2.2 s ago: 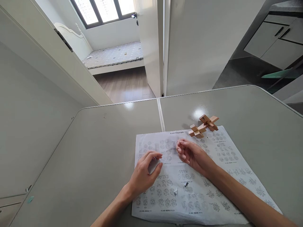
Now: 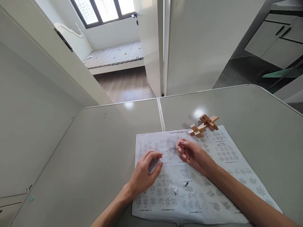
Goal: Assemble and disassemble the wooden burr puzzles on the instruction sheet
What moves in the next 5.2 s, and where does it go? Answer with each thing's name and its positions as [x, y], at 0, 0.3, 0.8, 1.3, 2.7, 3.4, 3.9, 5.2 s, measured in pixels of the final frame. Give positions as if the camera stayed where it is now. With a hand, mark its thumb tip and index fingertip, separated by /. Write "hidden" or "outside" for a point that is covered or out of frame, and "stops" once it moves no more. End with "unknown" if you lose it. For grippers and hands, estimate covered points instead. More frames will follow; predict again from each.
brown side-notched puzzle plank: [209, 122] [209, 122] [209, 122] [209, 122] [209, 122] [207, 121] [206, 125] [155, 168]
brown side-notched puzzle plank: [211, 121] [211, 121] [211, 121] [211, 121] [211, 121] [212, 120] [207, 129] [157, 170]
brown center-slotted puzzle plank: [207, 121] [207, 121] [207, 121] [207, 121] [207, 121] [206, 120] [204, 128] [156, 166]
left hand: [160, 163]/[163, 158] [160, 163]/[163, 158] [160, 163]/[163, 158] [160, 163]/[163, 158] [149, 152]/[151, 150] [149, 152]/[151, 150] [149, 153]/[151, 151] [166, 195]/[159, 153]
right hand: [179, 140]/[180, 146] [179, 140]/[180, 146] [179, 140]/[180, 146] [179, 140]/[179, 146] [218, 120]/[221, 135] [212, 123]/[215, 130] [194, 132]/[195, 144] [167, 167]/[172, 180]

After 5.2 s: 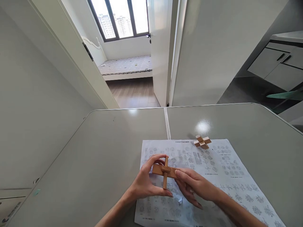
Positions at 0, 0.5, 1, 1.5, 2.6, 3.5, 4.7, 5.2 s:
brown side-notched puzzle plank: [165, 171] [164, 170] [165, 170] [165, 170] [169, 168] [174, 154] [172, 153] [172, 153]
right hand: [174, 173]/[178, 187] [173, 168]/[177, 180] [172, 168]/[176, 179] [172, 167]/[174, 178] [179, 165]/[178, 175] [180, 158]/[181, 165] [178, 160]/[186, 168] [176, 170]/[173, 169]

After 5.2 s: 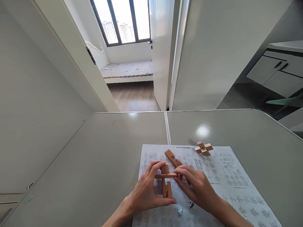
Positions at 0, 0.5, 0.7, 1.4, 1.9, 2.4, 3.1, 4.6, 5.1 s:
brown side-notched puzzle plank: [173, 159] [173, 159] [173, 159] [173, 159] [173, 159] [173, 159] [173, 159] [170, 164] [166, 168]
brown side-notched puzzle plank: [167, 183] [168, 187] [168, 189] [163, 187] [161, 189] [162, 188] [163, 184] [157, 179] [158, 180]
brown center-slotted puzzle plank: [167, 176] [168, 173] [170, 170] [167, 171] [165, 171] [164, 169] [164, 168] [175, 158] [177, 158]
left hand: [175, 207]/[166, 164] [176, 214]/[167, 167] [176, 215]/[168, 168] [165, 174]/[164, 182] [167, 175]/[165, 182] [167, 173]/[163, 180] [166, 172]/[164, 181] [155, 166]/[156, 164] [154, 167]/[156, 163]
right hand: [177, 177]/[174, 177] [177, 175]/[175, 175] [178, 173]/[176, 173] [178, 179]/[174, 177] [176, 178]/[167, 169] [175, 176]/[167, 168] [174, 175]/[167, 167] [179, 163]/[175, 163] [181, 162]/[178, 163]

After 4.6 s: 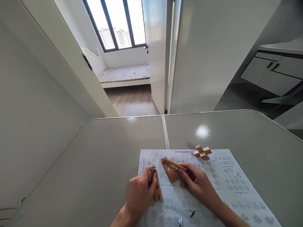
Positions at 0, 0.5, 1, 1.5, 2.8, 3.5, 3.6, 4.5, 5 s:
brown side-notched puzzle plank: [169, 171] [166, 175] [166, 175] [166, 180] [146, 160] stops
brown side-notched puzzle plank: [157, 187] [158, 188] [158, 187] [158, 186] [142, 166] [140, 164] stops
brown center-slotted puzzle plank: [174, 165] [177, 164] [178, 167] [171, 170] [151, 156] stops
left hand: [154, 173]/[155, 171] [154, 174]/[155, 170] [169, 200]/[162, 164] [168, 198]/[163, 165] [151, 166]/[150, 152] [132, 138]/[131, 136] [132, 139]/[132, 136] [134, 141]/[135, 141] [134, 142]/[135, 141]
right hand: [179, 170]/[175, 170] [181, 168]/[177, 169] [182, 169]/[179, 165] [177, 175]/[171, 167] [176, 176]/[170, 171] [183, 168]/[178, 170] [187, 164]/[181, 166] [206, 147]/[195, 152] [206, 147]/[197, 153]

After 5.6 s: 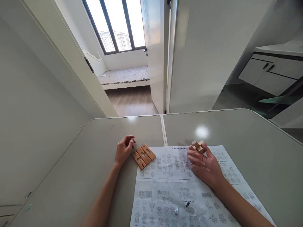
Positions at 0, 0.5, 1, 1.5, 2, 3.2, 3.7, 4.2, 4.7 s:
light wooden six-piece burr puzzle: [198, 148] [198, 148] [199, 146] [198, 146] [199, 147] [193, 151] [184, 166] [180, 182] [177, 180]
left hand: [134, 139]/[135, 139] [134, 139]/[135, 139] [134, 139]/[135, 139] [134, 139]/[135, 139] [134, 139]/[135, 139] [135, 140]/[136, 139] [179, 181]/[174, 157] [189, 209]/[188, 174] [186, 208]/[186, 171]
right hand: [201, 143]/[193, 148] [201, 143]/[193, 148] [200, 144]/[195, 148] [200, 143]/[194, 148] [200, 144]/[195, 147] [188, 156]/[188, 168] [179, 173]/[182, 184] [176, 193]/[183, 197] [179, 188]/[182, 199]

